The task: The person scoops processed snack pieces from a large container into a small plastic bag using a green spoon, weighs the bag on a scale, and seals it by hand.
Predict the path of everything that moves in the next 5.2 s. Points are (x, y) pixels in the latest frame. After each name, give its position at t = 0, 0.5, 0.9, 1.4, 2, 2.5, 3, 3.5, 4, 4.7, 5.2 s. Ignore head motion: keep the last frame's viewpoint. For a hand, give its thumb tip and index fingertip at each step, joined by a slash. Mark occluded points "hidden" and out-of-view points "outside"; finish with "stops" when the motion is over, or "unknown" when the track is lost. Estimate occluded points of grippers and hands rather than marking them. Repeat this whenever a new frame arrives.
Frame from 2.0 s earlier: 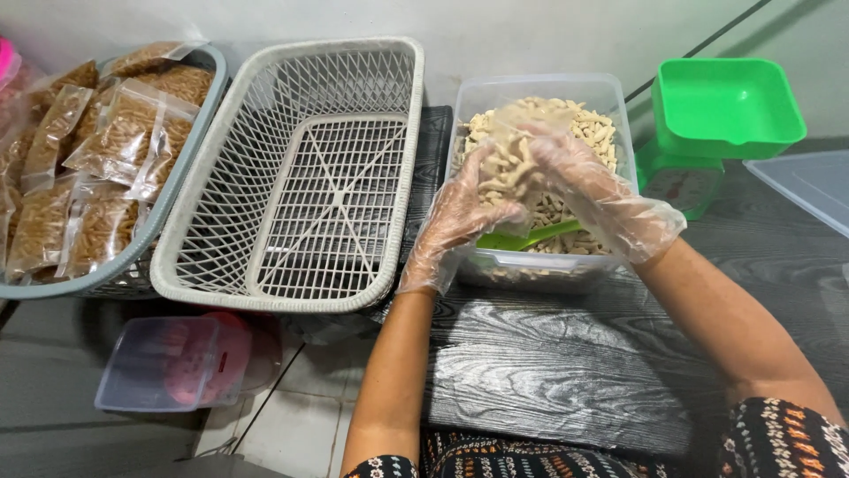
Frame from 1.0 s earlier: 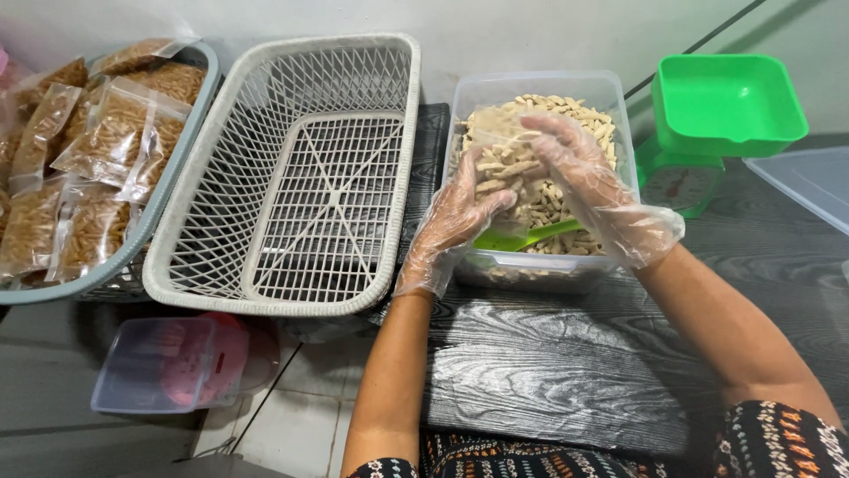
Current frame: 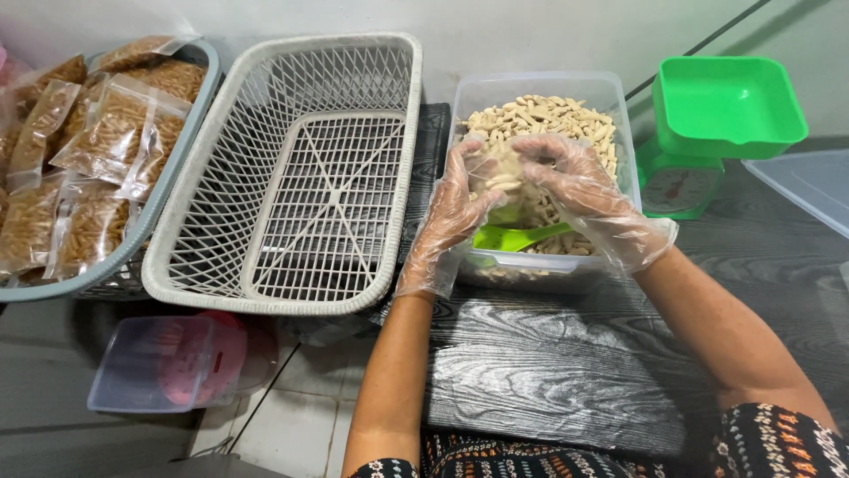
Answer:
small clear plastic bag of beige snack pieces: (505, 175) (508, 172) (516, 166) (515, 169) (513, 178) (512, 185) (506, 191) (729, 64) (724, 121) (719, 117) (716, 117)
left hand: (503, 193)/(479, 139) (513, 203)/(487, 140) (524, 202)/(498, 141) (508, 177)/(506, 151) (492, 176)/(492, 176) (506, 181)/(501, 174) (500, 178)/(498, 166) (508, 194)/(506, 173) (506, 194)/(505, 174) (517, 191)/(506, 171) (512, 196)/(503, 173)
right hand: (519, 168)/(511, 143) (531, 150)/(531, 144) (548, 131)/(552, 132) (556, 130)/(562, 133) (555, 128)/(557, 135) (534, 143)/(535, 149) (519, 165)/(521, 162) (826, 23)/(837, 39) (765, 125)/(774, 125) (788, 157)/(795, 139) (757, 210)/(755, 201)

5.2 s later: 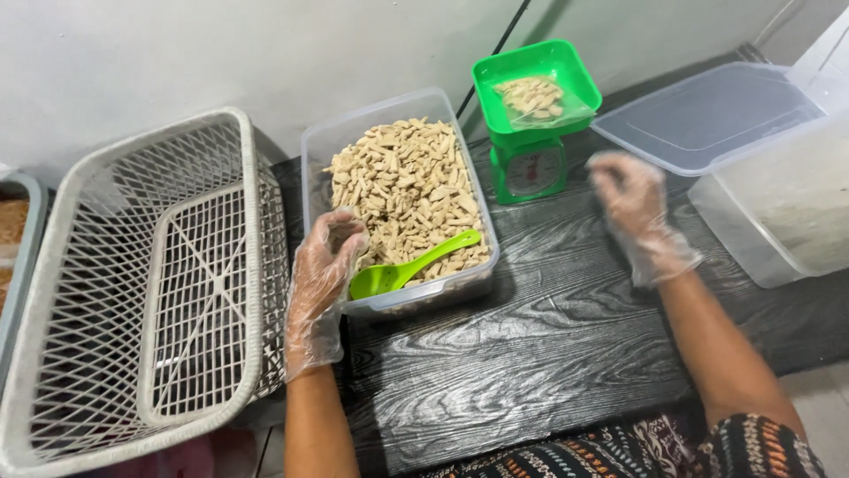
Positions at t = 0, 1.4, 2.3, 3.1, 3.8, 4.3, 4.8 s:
small clear plastic bag of beige snack pieces: (536, 101) (536, 101) (533, 102) (548, 69) (558, 184) (469, 329) (468, 351)
left hand: (367, 237)/(355, 215) (359, 233)/(344, 210) (357, 236)/(346, 222) (446, 284)/(398, 289) (430, 275)/(385, 275) (439, 341)/(446, 306) (454, 320)/(454, 310)
right hand: (596, 173)/(592, 165) (563, 226)/(556, 223) (580, 119)/(577, 107) (620, 30)/(609, 32) (631, 133)/(638, 141) (482, 286)/(479, 282) (475, 299)/(476, 300)

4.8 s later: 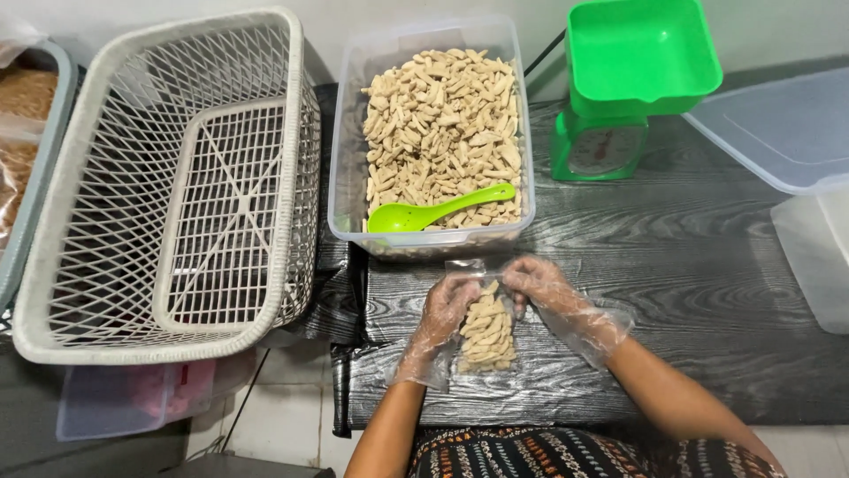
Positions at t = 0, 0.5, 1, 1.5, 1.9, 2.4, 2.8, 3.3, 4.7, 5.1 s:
small clear plastic bag of beige snack pieces: (486, 327) (488, 332) (491, 331) (490, 335) (495, 343) (495, 343) (494, 340) (488, 336) (489, 324) (489, 325)
left hand: (479, 293)/(481, 283) (471, 284)/(481, 287) (466, 284)/(470, 293) (466, 291)/(472, 296) (479, 297)/(485, 300) (478, 295)/(479, 302) (471, 292)/(471, 298) (462, 287)/(462, 294) (489, 318)/(469, 268) (488, 315)/(469, 268)
right hand: (505, 276)/(506, 277) (504, 282)/(510, 286) (508, 283)/(513, 285) (501, 287)/(506, 289) (498, 301)/(497, 298) (495, 303)/(494, 297) (497, 300)/(498, 296) (499, 291)/(503, 290) (493, 308)/(492, 274) (493, 312)/(488, 277)

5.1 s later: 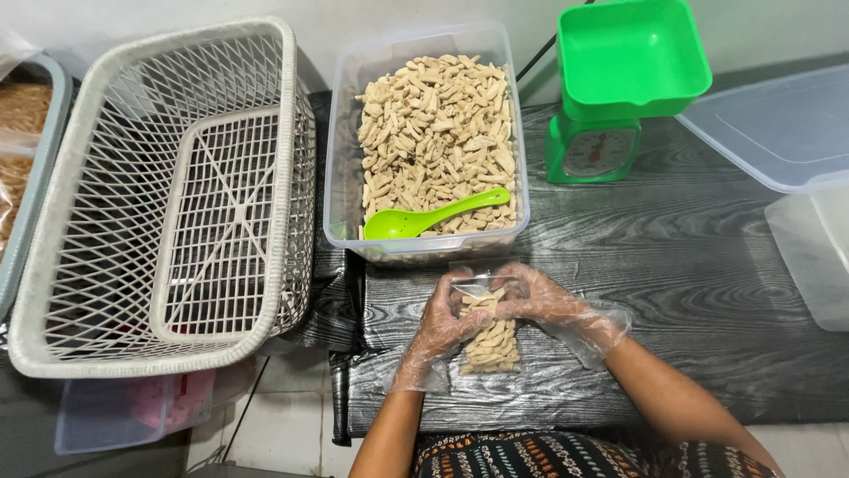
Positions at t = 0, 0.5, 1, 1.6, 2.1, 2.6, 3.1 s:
small clear plastic bag of beige snack pieces: (488, 328) (488, 328) (488, 329) (488, 330) (488, 329) (491, 331) (464, 355)
left hand: (487, 319)/(467, 272) (489, 314)/(468, 274) (489, 309)/(471, 276) (481, 303)/(471, 284) (461, 288)/(465, 291) (479, 300)/(468, 287) (444, 327)/(447, 311)
right hand: (492, 315)/(487, 281) (494, 310)/(492, 277) (489, 302)/(487, 282) (488, 294)/(485, 285) (495, 285)/(489, 288) (494, 286)/(491, 287) (479, 317)/(470, 317)

